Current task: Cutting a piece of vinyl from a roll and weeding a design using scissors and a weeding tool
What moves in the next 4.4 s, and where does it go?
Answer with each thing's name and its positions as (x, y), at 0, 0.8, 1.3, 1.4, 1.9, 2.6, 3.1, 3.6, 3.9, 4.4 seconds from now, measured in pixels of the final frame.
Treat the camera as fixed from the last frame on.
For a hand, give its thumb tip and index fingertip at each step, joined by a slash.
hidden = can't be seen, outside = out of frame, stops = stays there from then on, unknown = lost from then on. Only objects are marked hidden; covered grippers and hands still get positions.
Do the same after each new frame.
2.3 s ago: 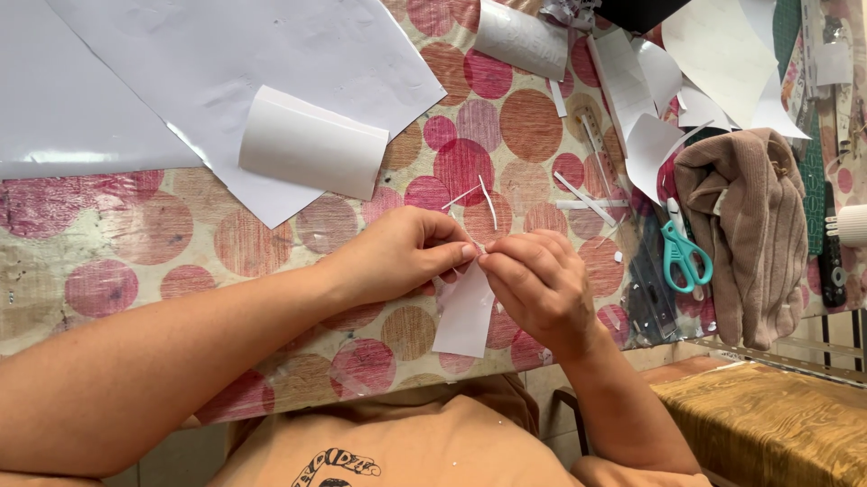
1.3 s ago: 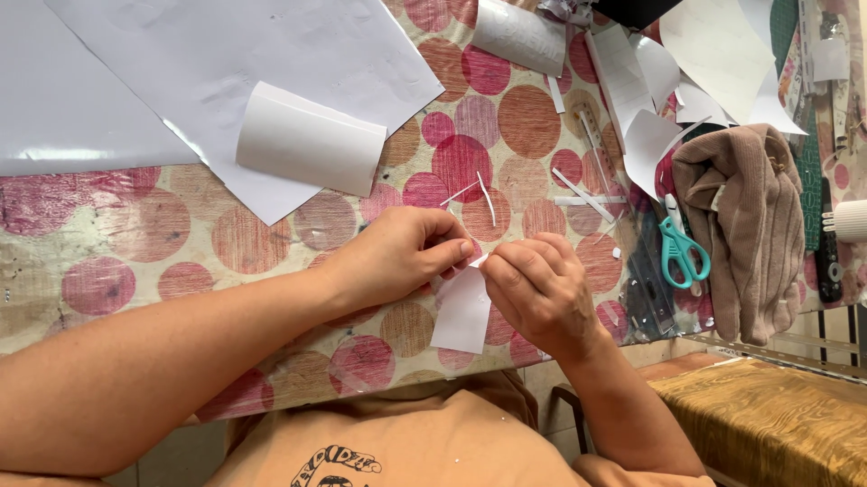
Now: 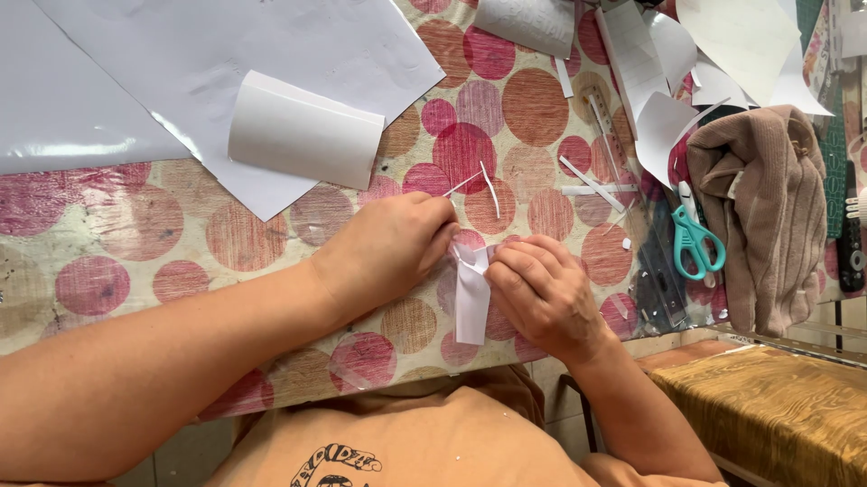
left hand: (451, 234)/(446, 231) (461, 259)/(478, 265) (447, 246)/(445, 262) (448, 245)/(444, 261) (451, 247)/(450, 264) (451, 263)/(457, 260) (443, 267)/(448, 259) (439, 267)/(447, 258) (438, 267)/(447, 256) (455, 266)/(465, 256)
right hand: (487, 274)/(488, 270) (490, 276)/(480, 278) (484, 286)/(481, 281) (488, 287)/(485, 282) (492, 295)/(488, 291) (501, 291)/(476, 271) (496, 285)/(485, 277) (503, 297)/(493, 287) (502, 303)/(491, 295) (503, 316)/(489, 304)

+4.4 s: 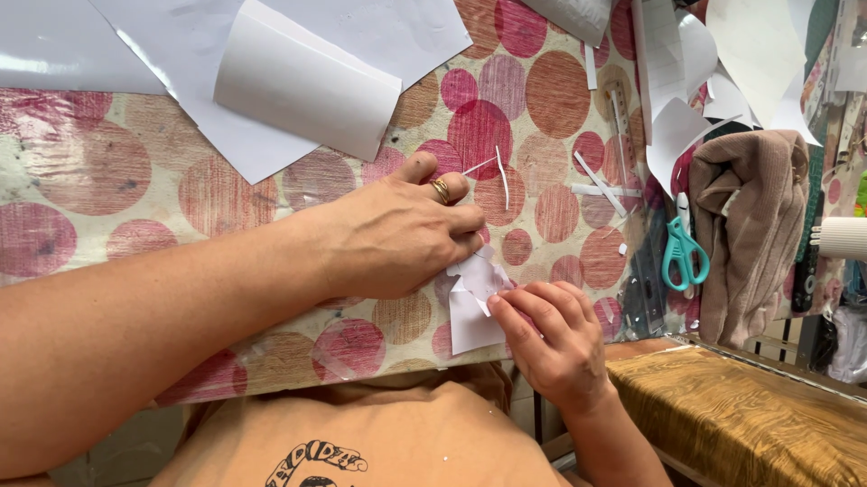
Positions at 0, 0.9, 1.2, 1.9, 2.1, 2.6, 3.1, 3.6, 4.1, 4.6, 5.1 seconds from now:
small white vinyl piece: (475, 302) (474, 300) (474, 301) (485, 294) (485, 293) (494, 304) (493, 301) (503, 296) (511, 296) (499, 298) (500, 298)
white hooked weeding tool: (684, 216) (684, 216) (684, 216) (684, 216) (684, 216) (684, 216) (684, 216) (684, 216) (684, 216) (684, 222) (736, 209)
left hand: (460, 256)/(469, 246) (460, 254)/(465, 247) (461, 255)/(469, 245) (459, 260)/(453, 256) (457, 255)/(473, 243) (481, 334)/(483, 280) (478, 304)/(469, 290) (469, 288)/(454, 281) (478, 289)/(453, 285) (473, 285)/(447, 278) (471, 278)/(442, 280)
right hand: (506, 314)/(492, 300) (492, 324)/(487, 317) (497, 328)/(490, 321) (506, 323)/(509, 311) (504, 324)/(529, 313) (507, 308)/(529, 298) (505, 300)/(522, 296) (537, 315)/(544, 311) (665, 251)/(666, 239) (707, 250)/(703, 240) (758, 222)/(750, 194)

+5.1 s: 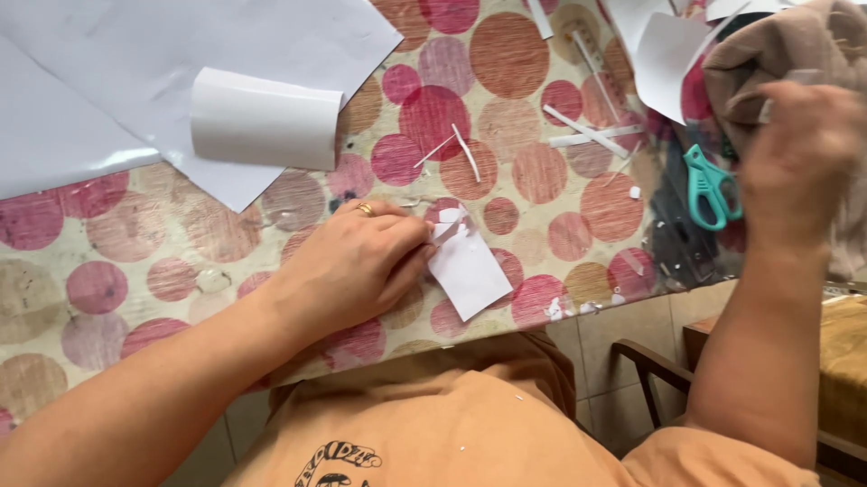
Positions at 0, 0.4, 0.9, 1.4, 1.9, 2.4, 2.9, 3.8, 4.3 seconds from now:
white hooked weeding tool: (769, 111) (723, 332) (544, 334) (525, 337) (517, 340) (527, 330) (574, 349) (515, 289) (555, 291)
left hand: (431, 251)/(406, 259) (432, 253)/(416, 252) (432, 252)/(418, 253) (431, 258)/(419, 250) (430, 260)/(422, 248) (435, 258)/(415, 261) (436, 260)/(416, 265) (446, 285)/(429, 248) (448, 292)/(437, 228)
right hand: (793, 119)/(770, 88) (684, 256)/(671, 270) (478, 302)/(494, 294) (462, 300)/(474, 289) (454, 300)/(465, 286) (460, 300)/(473, 284) (513, 292)/(524, 291) (498, 258)/(489, 254) (513, 267)/(529, 234)

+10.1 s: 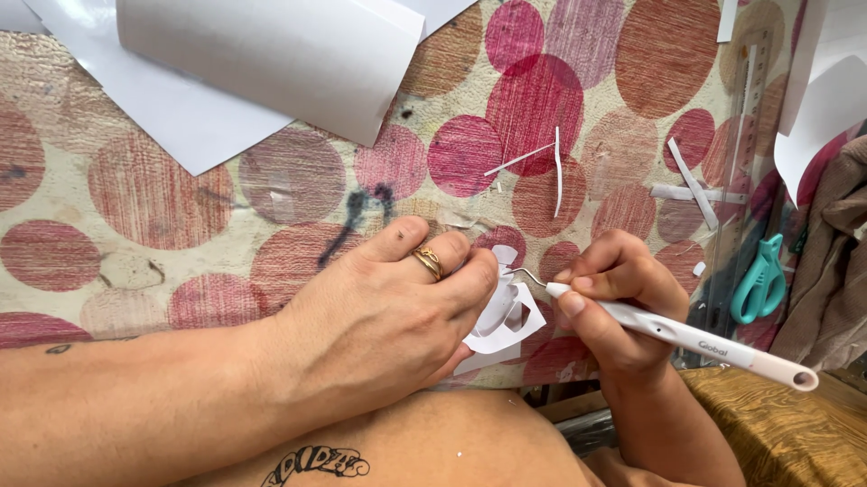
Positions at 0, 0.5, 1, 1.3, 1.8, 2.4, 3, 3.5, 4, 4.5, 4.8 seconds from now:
right hand: (567, 293)/(587, 296) (567, 294)/(593, 299) (562, 295)/(583, 299) (560, 296)/(582, 299) (560, 296)/(583, 300) (565, 297)/(588, 299) (560, 294)/(582, 298) (559, 298)/(578, 301) (568, 296)/(590, 297) (556, 305)/(576, 304) (582, 307)/(595, 290)

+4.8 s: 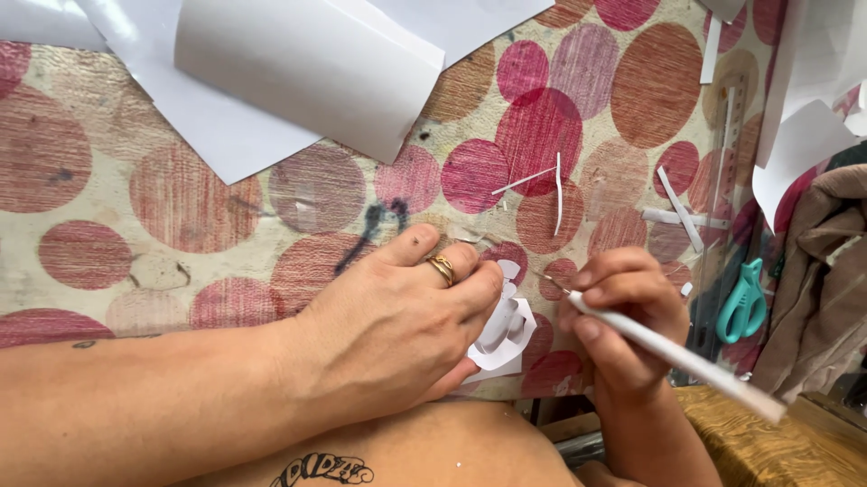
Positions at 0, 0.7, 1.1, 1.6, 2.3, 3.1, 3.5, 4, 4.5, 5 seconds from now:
white hooked weeding tool: (661, 346) (668, 337) (671, 324) (669, 334) (676, 324) (683, 331) (668, 339) (657, 348) (652, 357) (650, 361)
left hand: (475, 362)/(472, 300) (475, 366)/(467, 303) (479, 364)/(471, 297) (477, 364)/(466, 303) (476, 376)/(470, 299) (480, 375)/(468, 308) (468, 372)/(492, 285) (469, 371)/(490, 282) (472, 364)/(471, 308) (471, 364)/(470, 305)
right hand: (581, 318)/(593, 303) (558, 306)/(570, 304) (560, 298)/(574, 304) (560, 300)/(575, 306) (563, 302)/(583, 308) (573, 321)/(582, 320) (561, 309)/(577, 301) (546, 306)/(570, 313) stops

